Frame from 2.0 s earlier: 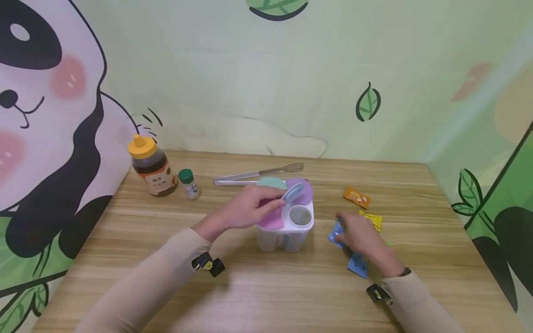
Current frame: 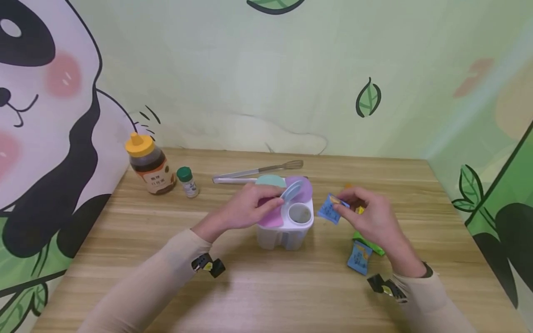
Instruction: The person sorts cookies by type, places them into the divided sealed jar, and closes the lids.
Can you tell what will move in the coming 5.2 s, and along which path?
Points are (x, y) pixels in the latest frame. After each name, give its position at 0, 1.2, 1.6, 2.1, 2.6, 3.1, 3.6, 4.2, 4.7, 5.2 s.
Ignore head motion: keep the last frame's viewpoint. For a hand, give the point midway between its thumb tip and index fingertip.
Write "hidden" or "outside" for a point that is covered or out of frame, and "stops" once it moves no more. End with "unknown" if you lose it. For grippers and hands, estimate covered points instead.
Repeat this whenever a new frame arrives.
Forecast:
blue cookie packet: (331, 210) (314, 203) (307, 205) (300, 209) (300, 212) hidden hidden hidden hidden hidden
right hand: (328, 202) (315, 199) (309, 199) (300, 202) (298, 208) (296, 214) (300, 209) (316, 208) (326, 215) (334, 224)

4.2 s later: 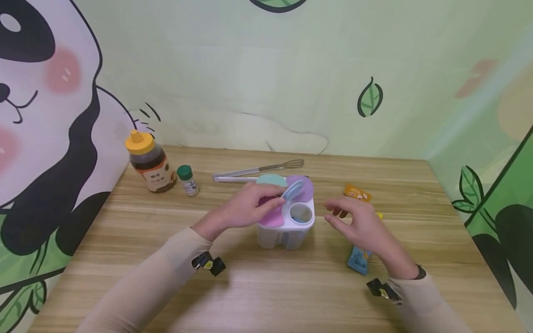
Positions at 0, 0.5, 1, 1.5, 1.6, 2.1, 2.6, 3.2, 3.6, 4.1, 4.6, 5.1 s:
blue cookie packet: (359, 260) (359, 260) (359, 260) (359, 260) (359, 260) (359, 260) (359, 261) (359, 264) (358, 265) (354, 258) (346, 249) (340, 241)
right hand: (317, 208) (327, 214) (335, 224) (343, 230) (344, 231) (347, 234) (346, 239) (344, 245) (344, 246) (339, 236) (332, 234) (329, 228)

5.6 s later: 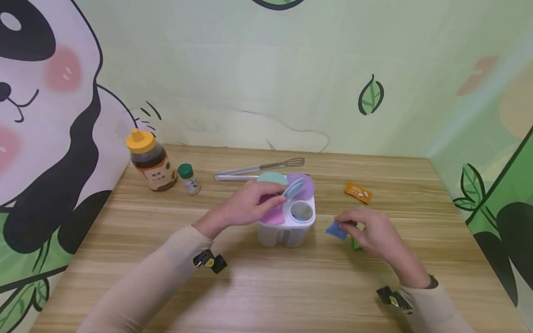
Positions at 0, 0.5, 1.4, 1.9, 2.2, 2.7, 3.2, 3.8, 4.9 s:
blue cookie packet: (337, 230) (337, 224) (332, 216) (325, 211) (320, 210) (315, 207) (307, 206) (303, 208) (300, 212)
right hand: (329, 220) (330, 213) (326, 205) (320, 200) (317, 199) (314, 198) (308, 196) (302, 200) (297, 206)

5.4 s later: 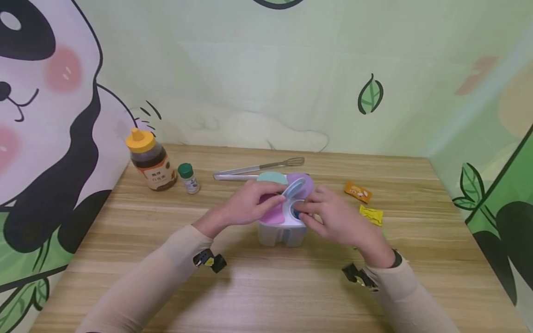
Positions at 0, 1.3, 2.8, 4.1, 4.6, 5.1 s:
light blue jar lid: (293, 189) (293, 188) (298, 194) (301, 209) stops
left hand: (285, 194) (284, 194) (287, 198) (289, 211) stops
right hand: (292, 210) (294, 207) (323, 192) (333, 209) (335, 214) (343, 222)

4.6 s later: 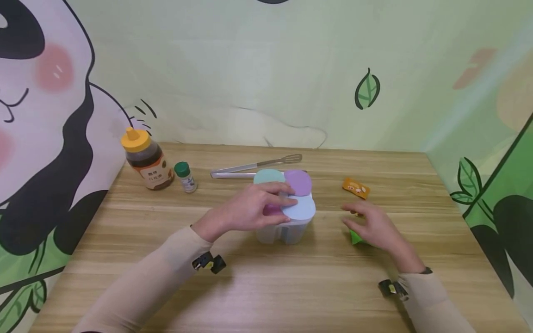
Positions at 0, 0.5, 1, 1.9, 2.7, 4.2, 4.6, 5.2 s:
left hand: (288, 209) (288, 210) (288, 210) (287, 211) (290, 216) (267, 177) (263, 175) (262, 178)
right hand: (333, 211) (341, 219) (343, 224) (342, 229) (341, 229) (343, 225) (344, 224) (346, 228)

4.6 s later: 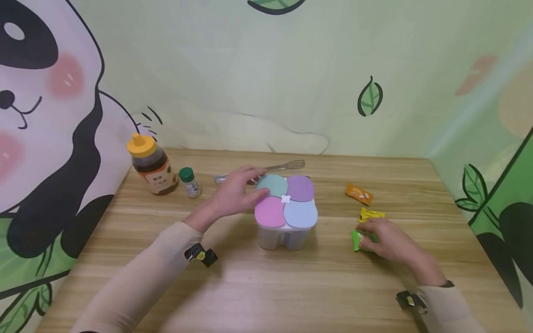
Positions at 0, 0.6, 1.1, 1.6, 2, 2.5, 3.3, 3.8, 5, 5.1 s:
green cookie packet: (361, 240) (363, 241) (362, 240) (362, 240) (362, 240) (363, 236) (363, 223) (356, 203) (332, 178) (329, 176)
left hand: (266, 180) (265, 183) (266, 183) (266, 181) (268, 181) (270, 181) (270, 185) (271, 187) (269, 191) (269, 192)
right hand: (347, 230) (349, 233) (349, 233) (349, 233) (350, 234) (350, 226) (348, 213) (345, 196) (330, 170) (327, 169)

